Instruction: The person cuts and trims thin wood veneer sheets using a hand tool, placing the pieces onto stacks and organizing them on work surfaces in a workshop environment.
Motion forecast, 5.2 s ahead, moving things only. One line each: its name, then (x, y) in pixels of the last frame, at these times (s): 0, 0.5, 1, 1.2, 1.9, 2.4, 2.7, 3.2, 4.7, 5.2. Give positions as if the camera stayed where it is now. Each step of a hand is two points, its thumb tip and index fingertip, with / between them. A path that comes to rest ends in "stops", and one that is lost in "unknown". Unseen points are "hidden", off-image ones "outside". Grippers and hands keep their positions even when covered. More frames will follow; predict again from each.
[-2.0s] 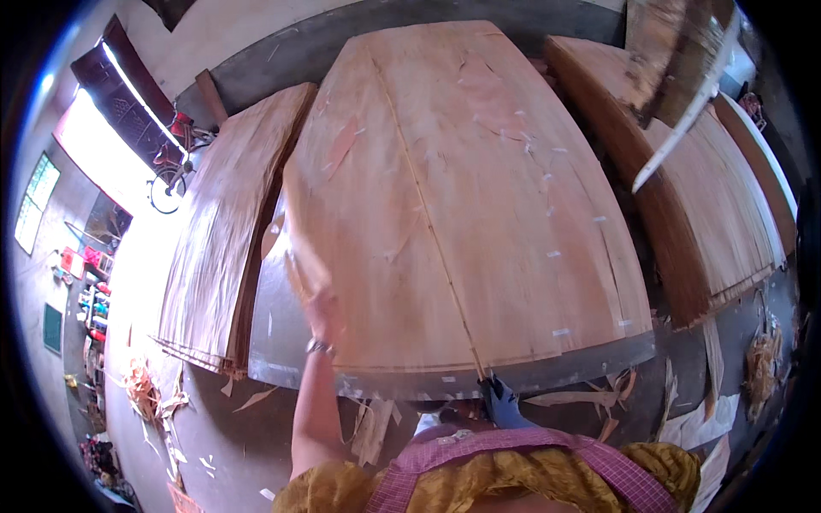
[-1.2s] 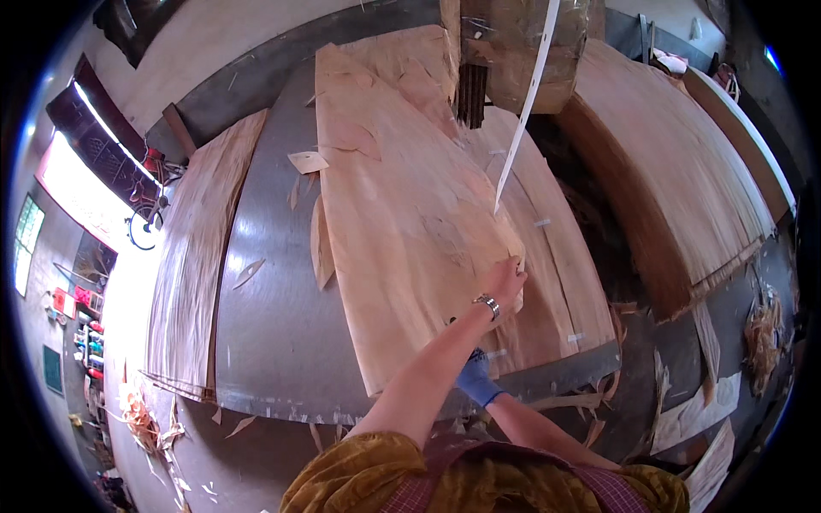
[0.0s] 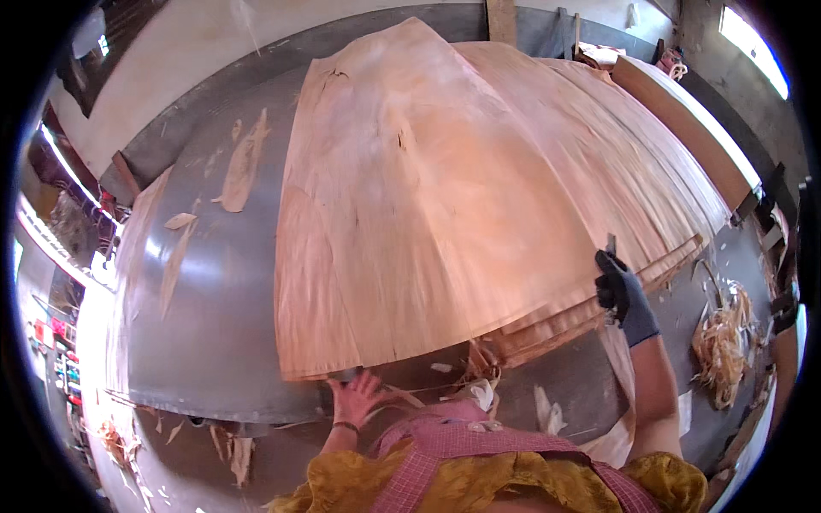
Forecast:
large patched veneer sheet: (423, 212) (527, 176) (548, 171) (542, 179) (543, 188) (534, 190) (542, 214) (538, 239) (552, 191) (560, 183)
long bamboo stick: hidden hidden hidden hidden hidden hidden hidden hidden (676, 254) (696, 257)
small utility knife: (611, 251) (685, 196) (684, 206) (678, 217) (674, 236) (669, 237) (670, 240) (666, 245) (680, 262) (709, 274)
left hand: (337, 378)/(362, 373) (430, 295)/(436, 295) (491, 290)/(493, 295) (499, 301)/(503, 304) (522, 310)/(519, 313) (519, 305)/(516, 309) (531, 311)/(529, 315) (516, 321)/(516, 325) (613, 281)/(604, 262) (637, 265)/(625, 249)
right hand: (603, 255)/(599, 260) (680, 198)/(676, 198) (681, 208)/(678, 205) (675, 218)/(674, 214) (670, 236)/(670, 234) (667, 237)/(665, 233) (667, 242)/(667, 233) (664, 247)/(663, 239) (676, 260)/(678, 258) (706, 275)/(709, 280)

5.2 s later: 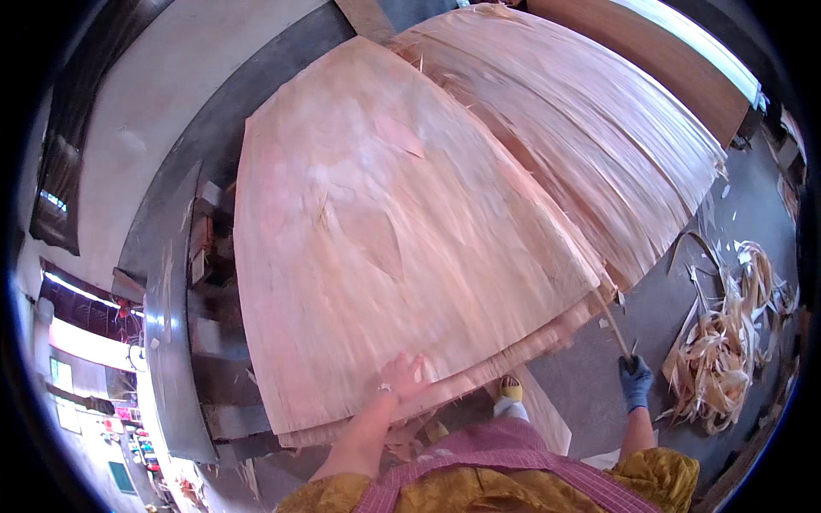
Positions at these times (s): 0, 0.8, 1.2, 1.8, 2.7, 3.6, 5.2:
large patched veneer sheet: (385, 237) (321, 236) (321, 236) (321, 236) (321, 236) (321, 236) hidden
long bamboo stick: (611, 321) (372, 292) (223, 345) (163, 375) (144, 377) (158, 380) (156, 483)
small utility knife: (634, 355) (425, 347) (282, 387) (203, 410) (159, 376) (159, 305) (187, 491)
bunch of veneer scraps: (164, 307) (164, 307) (164, 307) (164, 307) (181, 357) (208, 277) (199, 500)
left hand: (427, 381)/(417, 354) (202, 511)/(154, 485) unknown
right hand: (623, 358)/(630, 365) (413, 348)/(421, 359) (277, 389)/(289, 396) (201, 411)/(208, 417) (160, 377)/(158, 373) (157, 309)/(162, 304) (188, 494)/(189, 494)

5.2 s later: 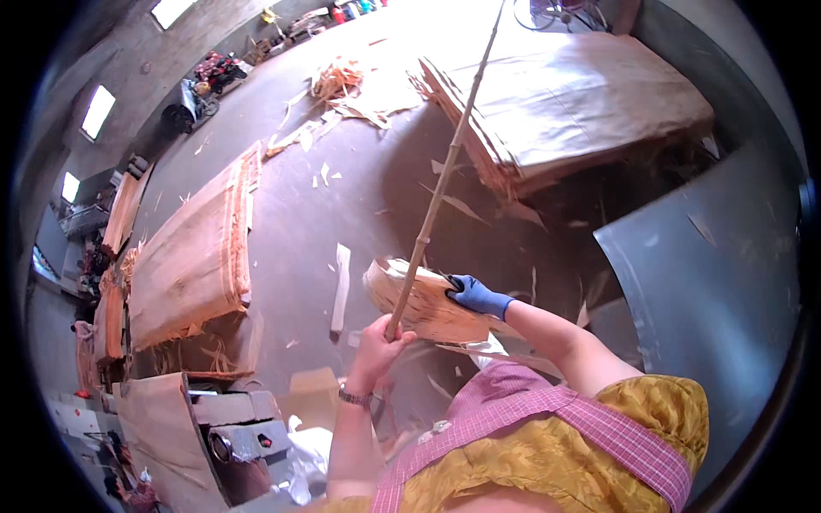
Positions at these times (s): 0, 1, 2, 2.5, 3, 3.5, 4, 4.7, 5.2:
long bamboo stick: (446, 173) (487, 33) (540, 77) (527, 76) (510, 76) (488, 76) (491, 117) (658, 301) (653, 449)
small utility knife: (452, 282) (508, 168) (539, 113) (498, 33) (505, 92) (520, 69) (545, 106) (708, 285) (697, 421)
large plain veneer sheet: (571, 96) (571, 96) (541, 69) (544, 55) (553, 59) (538, 32) (555, 64) (694, 147) (744, 259)
left hand: (413, 335)/(396, 338) (441, 87)/(436, 85) (474, 90)/(469, 95) (476, 117)/(479, 112) (486, 92)/(483, 93) (477, 57)/(482, 70) (453, 87)/(454, 92) (586, 112)/(584, 117) (634, 218)/(631, 224)
right hand: (447, 293)/(441, 284) (502, 162)/(507, 169) (531, 109)/(544, 114) (493, 33)/(505, 35) (499, 89)/(500, 93) (512, 64)/(512, 73) (530, 97)/(535, 111) (704, 282)/(697, 288) (695, 412)/(689, 423)

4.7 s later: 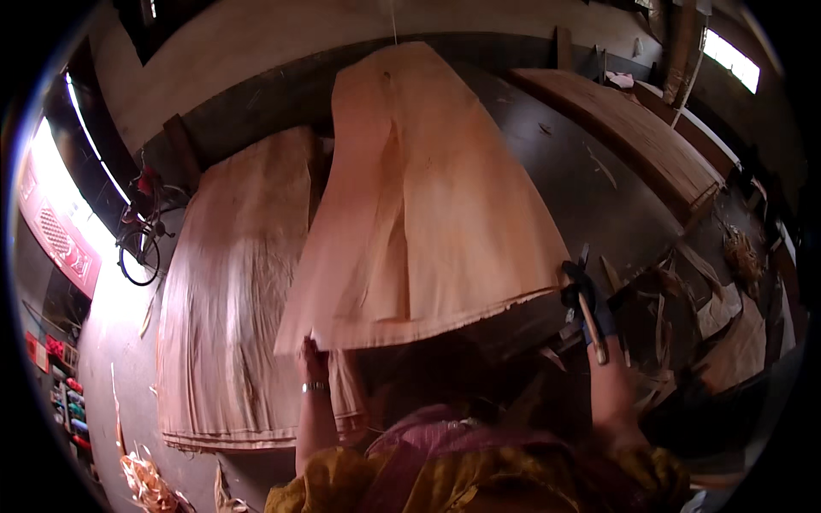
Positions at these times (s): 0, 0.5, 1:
long bamboo stick: (590, 323) (647, 278) (656, 275)
small utility knife: (582, 259) (629, 235) (636, 238)
large plain veneer sheet: (417, 212) (553, 159) (594, 157)
left hand: (311, 330)/(317, 334) (452, 309)/(458, 314) (492, 315)/(503, 317)
right hand: (582, 265)/(580, 271) (624, 240)/(627, 242) (634, 241)/(635, 245)

